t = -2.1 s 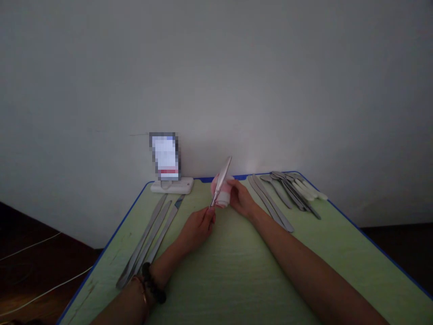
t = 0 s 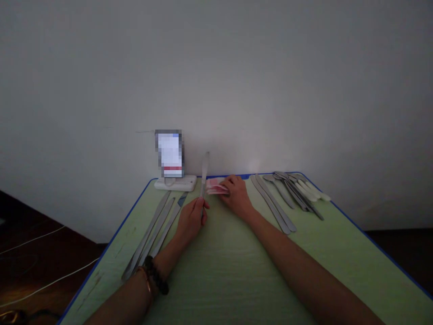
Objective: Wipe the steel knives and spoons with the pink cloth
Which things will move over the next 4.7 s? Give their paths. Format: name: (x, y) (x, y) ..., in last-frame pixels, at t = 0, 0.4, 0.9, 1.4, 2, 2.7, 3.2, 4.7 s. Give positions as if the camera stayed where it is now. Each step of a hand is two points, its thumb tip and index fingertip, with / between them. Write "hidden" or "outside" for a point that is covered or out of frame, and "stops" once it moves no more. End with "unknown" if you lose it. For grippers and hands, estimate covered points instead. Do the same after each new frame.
pink and white striped cloth: (217, 186) (219, 189) (218, 190) (231, 182) (245, 174) (227, 202) (214, 204) (214, 204)
steel table knife: (203, 187) (218, 186) (218, 185) (226, 196) (228, 191) (235, 192) (225, 193) (259, 232)
left hand: (204, 196)/(208, 209) (214, 203)/(215, 216) (214, 206)/(215, 217) (217, 215)/(218, 228) (218, 210)/(214, 229) (225, 212)/(220, 232) (220, 210)/(220, 226) (266, 245)/(262, 212)
right hand: (218, 192)/(217, 187) (224, 184)/(223, 181) (220, 184)/(214, 184) (233, 175)/(229, 175) (247, 168)/(242, 170) (234, 195)/(229, 200) (226, 212)/(228, 215) (257, 228)/(264, 238)

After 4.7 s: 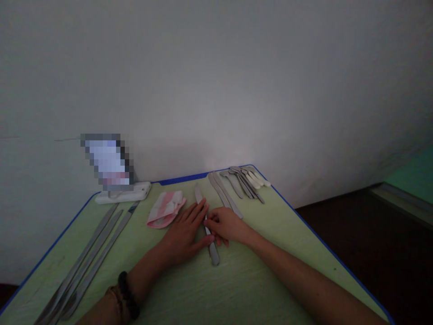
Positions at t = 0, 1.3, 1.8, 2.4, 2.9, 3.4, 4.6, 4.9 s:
steel table knife: (206, 226) (212, 205) (217, 202) stops
left hand: (212, 236)/(210, 206) (218, 212)/(205, 190) (219, 205)/(211, 186) (222, 204)/(218, 187) (223, 205)/(218, 187) (222, 204)/(217, 187) (217, 193)/(215, 181) (217, 193)/(215, 181)
right hand: (204, 222)/(209, 230) (221, 207)/(216, 199) (225, 205)/(218, 197) (233, 203)/(223, 195) (232, 203)/(222, 194) (231, 203)/(222, 195) (225, 202)/(221, 195) (225, 202)/(221, 195)

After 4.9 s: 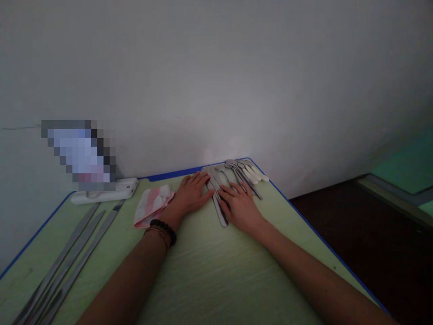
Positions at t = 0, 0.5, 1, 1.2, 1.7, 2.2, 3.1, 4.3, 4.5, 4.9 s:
pink and white striped cloth: (153, 206) (153, 206) (153, 206) (153, 206) (153, 206) (153, 206) (153, 206) (174, 200) (176, 196) (182, 184)
steel table knife: (94, 242) (94, 242) (94, 242) (94, 242) (94, 242) (94, 242) (94, 242) (141, 232) (143, 233) (164, 202)
left hand: (211, 189)/(209, 176) (212, 189)/(211, 177) (213, 190)/(214, 179) (214, 191)/(215, 180) (214, 192)/(216, 179) (214, 192)/(214, 177) (151, 244)/(159, 229) (122, 248)/(128, 250) (123, 252)/(128, 251) (151, 213)/(157, 218)
right hand: (220, 199)/(216, 192) (221, 198)/(217, 191) (226, 199)/(218, 191) (227, 199)/(219, 194) (228, 199)/(219, 196) (224, 199)/(219, 194) (183, 215)/(175, 211) (172, 196)/(170, 190) (180, 189)/(180, 189) (189, 180)/(187, 185)

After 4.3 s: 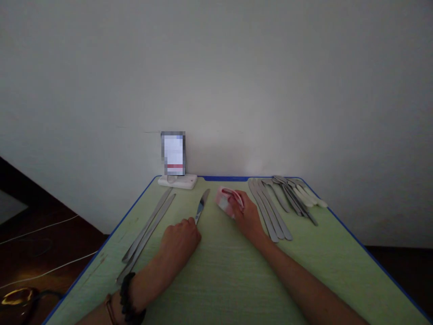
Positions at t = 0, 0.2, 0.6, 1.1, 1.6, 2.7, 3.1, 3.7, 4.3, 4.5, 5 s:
pink and white striped cloth: (229, 201) (231, 198) (235, 189) (232, 189) (233, 194) (228, 196) (227, 201) (225, 205) (220, 205) (219, 207) (223, 203)
steel table knife: (196, 220) (197, 222) (217, 201) (211, 202) (215, 203) (223, 204) (221, 201) (225, 204) (222, 201) (222, 202) (226, 201)
left hand: (190, 226)/(191, 230) (190, 230)/(191, 231) (215, 206)/(216, 211) (213, 202)/(215, 206) (214, 204)/(217, 209) (222, 217)/(226, 222) (219, 214)/(222, 223) (221, 216)/(215, 235) (219, 214)/(215, 231) (223, 217)/(216, 234) (222, 220)/(220, 238)
right hand: (231, 197)/(229, 192) (239, 193)/(237, 193) (245, 187)/(241, 191) (234, 189)/(233, 185) (241, 182)/(229, 185) (231, 187)/(228, 190) (236, 182)/(222, 191) (228, 186)/(223, 196) (224, 197)/(221, 196) (220, 194)/(217, 198) (225, 188)/(219, 198)

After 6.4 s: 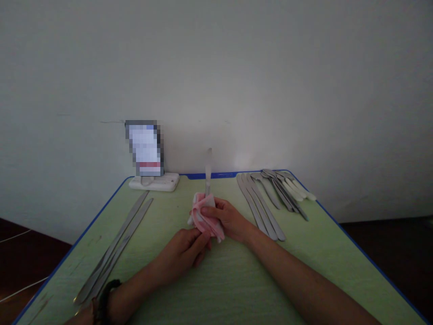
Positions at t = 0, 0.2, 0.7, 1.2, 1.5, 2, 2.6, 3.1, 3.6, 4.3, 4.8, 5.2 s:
pink and white striped cloth: (206, 217) (206, 217) (206, 219) (206, 220) (206, 217) (208, 214) (209, 211) (204, 212) (205, 210) (209, 207) (205, 211) (204, 214)
steel table knife: (208, 193) (208, 192) (208, 191) (206, 191) (206, 194) (209, 199) (212, 203) (208, 198) (211, 195) (216, 189) (212, 191) (213, 185)
left hand: (210, 232)/(208, 251) (210, 231)/(208, 252) (210, 233)/(200, 261) (210, 233)/(210, 254) (211, 233)/(209, 253) (212, 237)/(208, 254) (210, 232)/(203, 251) (204, 219)/(202, 237) (207, 222)/(201, 241) (204, 219)/(204, 234) (203, 219)/(205, 231) (205, 220)/(202, 237)
right hand: (202, 210)/(200, 208) (203, 210)/(200, 208) (202, 212)/(200, 211) (201, 212)/(200, 212) (202, 208)/(199, 209) (204, 203)/(202, 205) (209, 198)/(205, 199) (201, 214)/(199, 207) (205, 202)/(203, 203) (207, 203)/(203, 197) (202, 208)/(201, 208) (201, 211)/(196, 211)

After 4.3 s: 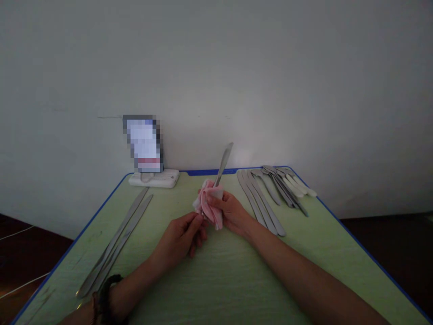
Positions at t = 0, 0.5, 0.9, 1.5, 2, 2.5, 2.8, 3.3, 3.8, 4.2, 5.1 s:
steel table knife: (216, 185) (212, 187) (213, 181) (210, 195) (207, 195) (207, 198) (206, 194) (208, 200) (205, 197) (212, 207) (203, 205)
left hand: (204, 214)/(204, 230) (203, 215)/(206, 227) (205, 216)/(202, 233) (208, 219)/(205, 238) (210, 220)/(208, 237) (211, 222)/(208, 240) (210, 222)/(205, 239) (210, 223)/(207, 238) (207, 220)/(201, 239) (212, 230)/(205, 250) (204, 216)/(208, 231)
right hand: (207, 199)/(203, 193) (203, 204)/(201, 204) (201, 207)/(196, 207) (206, 191)/(202, 201) (203, 194)/(199, 202) (204, 183)/(201, 196) (201, 189)/(198, 200) (210, 179)/(203, 191) (205, 186)/(198, 194) (220, 175)/(209, 187) (209, 182)/(200, 195)

